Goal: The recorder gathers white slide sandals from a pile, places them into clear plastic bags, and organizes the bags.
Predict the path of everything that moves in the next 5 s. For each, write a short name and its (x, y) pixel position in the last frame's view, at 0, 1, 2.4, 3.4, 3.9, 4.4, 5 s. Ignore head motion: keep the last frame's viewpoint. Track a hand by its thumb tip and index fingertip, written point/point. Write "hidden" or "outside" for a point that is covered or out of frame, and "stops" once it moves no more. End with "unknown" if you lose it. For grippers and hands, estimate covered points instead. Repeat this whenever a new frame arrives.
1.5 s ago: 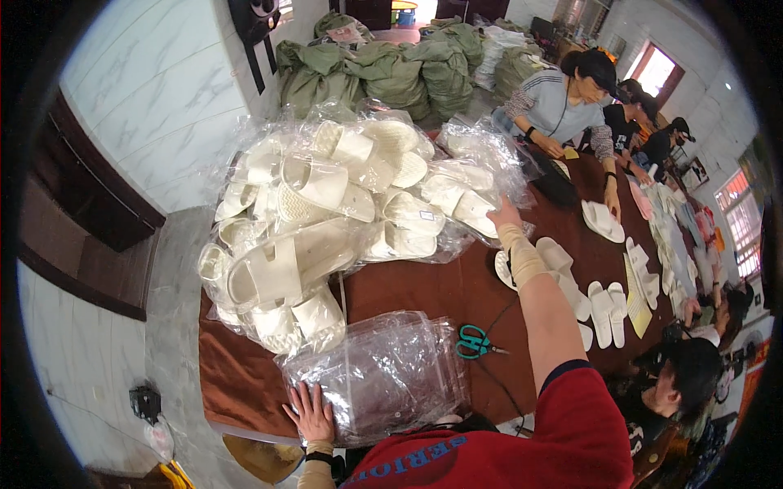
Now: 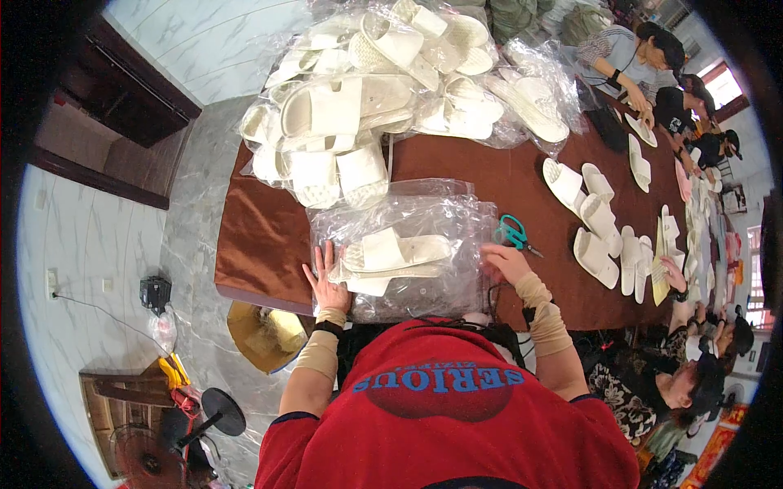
pair of white slide sandals: (389, 259) (394, 242) (427, 257) (575, 199) (633, 215) stops
pair of white slide sandals: (529, 108) (529, 108) (529, 108) (529, 108) (529, 108) (540, 120) (490, 199)
clear plastic bag: (531, 108) (531, 108) (531, 108) (531, 108) (531, 108) (547, 119) (493, 210)
left hand: (343, 271)/(342, 247) (351, 271)/(336, 248) (341, 259)/(321, 236) (334, 257)/(320, 237) (332, 262)/(319, 241) (333, 262)/(320, 243) (338, 255)/(323, 235)
right hand: (490, 254)/(484, 259) (438, 229)/(431, 215) (463, 266)/(466, 247) (602, 221)/(607, 221) (549, 130)/(558, 110) (588, 110)/(591, 112) (476, 176)/(479, 127)

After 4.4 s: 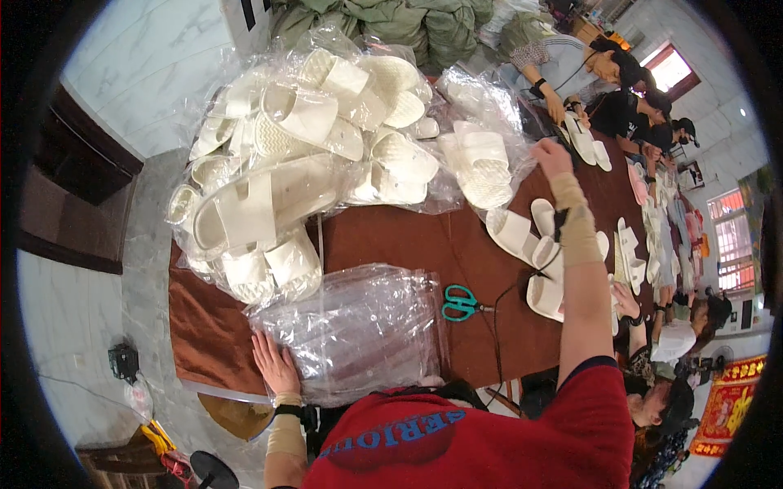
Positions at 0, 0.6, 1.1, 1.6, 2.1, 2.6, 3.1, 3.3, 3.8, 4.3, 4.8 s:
pair of white slide sandals: (480, 165) (414, 346) (392, 331) (385, 329) (379, 334) (343, 363) (348, 366) (363, 353) (395, 331) (312, 361) (537, 230)
clear plastic bag: (487, 161) (421, 349) (399, 322) (383, 325) (366, 331) (325, 354) (346, 342) (343, 346) (336, 339) (352, 328) (352, 328)
left hand: (283, 349)/(267, 334) (286, 342)/(268, 326) (286, 344)/(268, 327) (286, 341)/(268, 325) (286, 341)/(268, 324) (286, 344)/(265, 325) (278, 346)/(262, 327) (251, 346)/(248, 329) (294, 351)/(272, 331) (294, 355)/(278, 335) (292, 356)/(277, 336)
right hand: (532, 147)/(536, 148) (394, 338)/(393, 277) (478, 284)/(481, 288) (449, 330)/(429, 298) (431, 335)/(408, 319) (403, 361)/(395, 337) (405, 354)/(397, 320) (399, 355)/(389, 326) (425, 341)/(422, 321) (364, 367)/(366, 346) (553, 256)/(564, 246)

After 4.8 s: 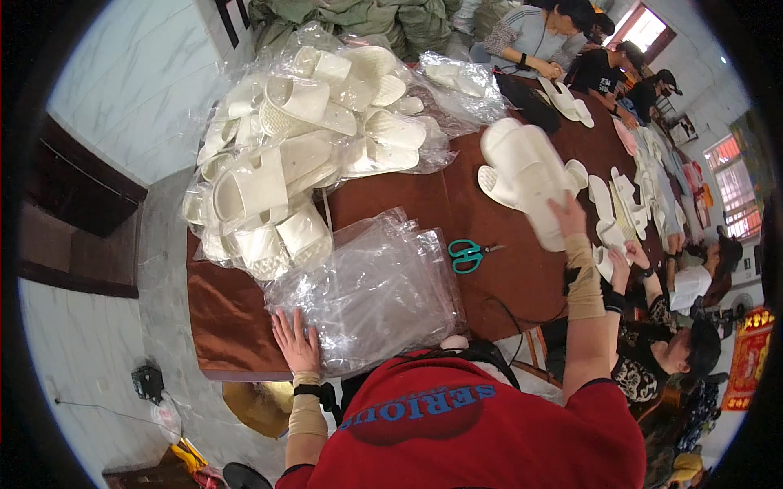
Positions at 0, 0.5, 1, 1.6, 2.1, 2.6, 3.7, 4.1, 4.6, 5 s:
pair of white slide sandals: (529, 177) (573, 126) stops
pair of white slide sandals: (383, 141) (383, 141) (474, 183) (348, 293) (348, 293) (354, 293) (363, 304) (354, 319) (430, 281) (376, 305)
clear plastic bag: (389, 143) (389, 143) (476, 176) (360, 290) (361, 294) (370, 291) (363, 303) (354, 308) (387, 290) (371, 304)
right hand: (549, 200)/(559, 192) (431, 137)/(437, 115) (483, 70)/(477, 73) (461, 235)/(458, 233) (428, 307)/(417, 292) (404, 295)/(406, 277) (414, 305)/(402, 289) (392, 301)/(382, 283) (454, 277)/(442, 257) (429, 280)/(411, 256)

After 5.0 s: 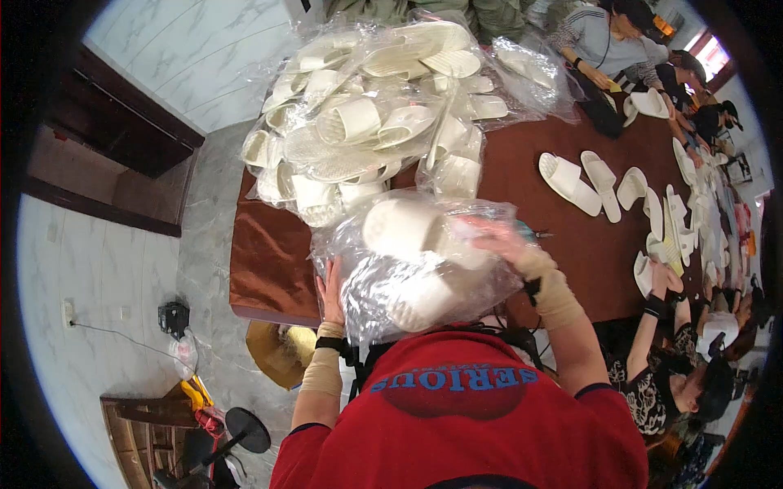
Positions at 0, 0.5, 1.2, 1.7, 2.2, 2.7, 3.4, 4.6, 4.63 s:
pair of white slide sandals: (422, 259) (415, 275) (595, 222) stops
pair of white slide sandals: (454, 155) (454, 155) (454, 155) (485, 180) (402, 281) (402, 281) (396, 280) (386, 290) (386, 289)
clear plastic bag: (416, 263) (397, 267) (402, 261) (402, 261) hidden hidden hidden hidden hidden
clear plastic bag: (454, 148) (454, 148) (454, 148) (488, 168) (402, 272) stops
right hand: (477, 248)/(463, 222) (451, 255)/(439, 233) (496, 164)/(492, 136) (513, 100)/(511, 103) (435, 207)/(437, 207) (482, 235)/(483, 232) (447, 253)/(447, 240) (430, 309)/(427, 296) (430, 310)/(427, 296)

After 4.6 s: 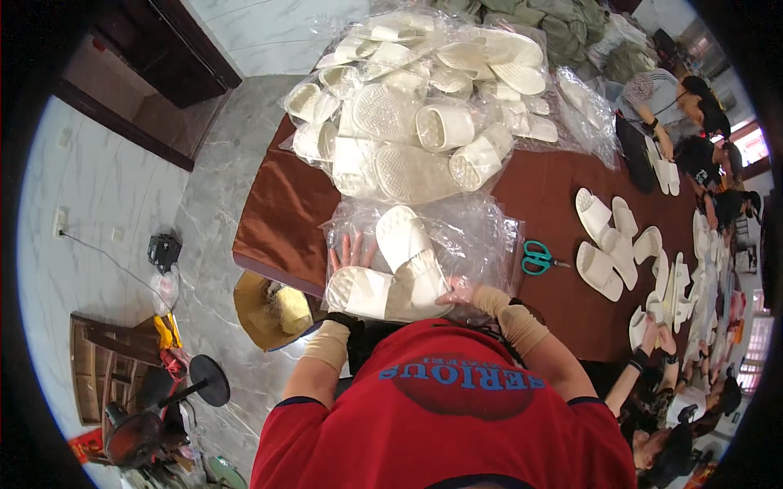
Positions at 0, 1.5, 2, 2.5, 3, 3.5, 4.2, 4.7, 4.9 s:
pair of white slide sandals: (398, 271) (416, 257) (423, 263) (470, 261) (493, 241) (601, 216) (590, 200) stops
left hand: (383, 275)/(374, 241) (376, 262)/(368, 236) (347, 251)/(351, 234) (364, 252)/(360, 228) (365, 254)/(358, 227) (362, 253)/(354, 228) (362, 251)/(354, 227) (369, 257)/(360, 231) (370, 259)/(359, 233)
right hand: (437, 303)/(435, 289) (459, 282)/(449, 271) (468, 272)/(457, 263) (515, 265)/(517, 244) (556, 257)/(561, 237) (627, 208)/(636, 194) (400, 315)/(398, 296) (503, 122)/(509, 103) (482, 131)/(487, 112)

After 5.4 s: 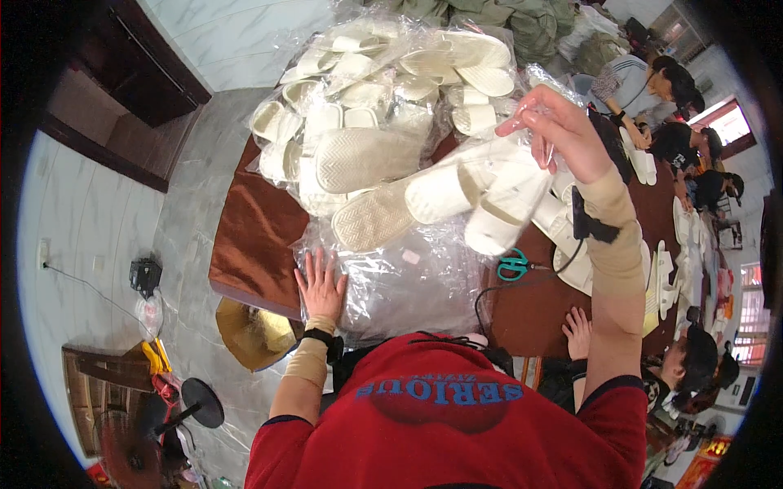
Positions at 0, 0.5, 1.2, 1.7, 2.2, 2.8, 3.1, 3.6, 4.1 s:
pair of white slide sandals: (477, 196) (417, 271) (390, 266) (384, 277) (386, 277) (391, 284) (378, 287) (431, 276) (604, 233)
bagged pair of white sandals: (371, 187) (374, 191) (366, 181) (386, 202) stops
clear plastic bag: (487, 183) (427, 257) (405, 253) (412, 268) (404, 267) (399, 281) (395, 282) (385, 282) (401, 282)
left hand: (344, 277)/(331, 254) (343, 278)/(331, 255) (345, 277)/(332, 255) (339, 282)/(330, 258) (334, 286)/(328, 260) (307, 272)/(308, 256) (309, 276)/(300, 257) (320, 276)/(308, 258) (324, 275)/(311, 256)
right hand: (528, 113)/(526, 117) (522, 181)/(514, 182) (486, 181)/(469, 166) (524, 236)/(514, 234) (434, 267)/(430, 235) (434, 285)/(435, 263) (418, 288)/(422, 268) (468, 275)/(479, 258) (625, 245)/(635, 243)

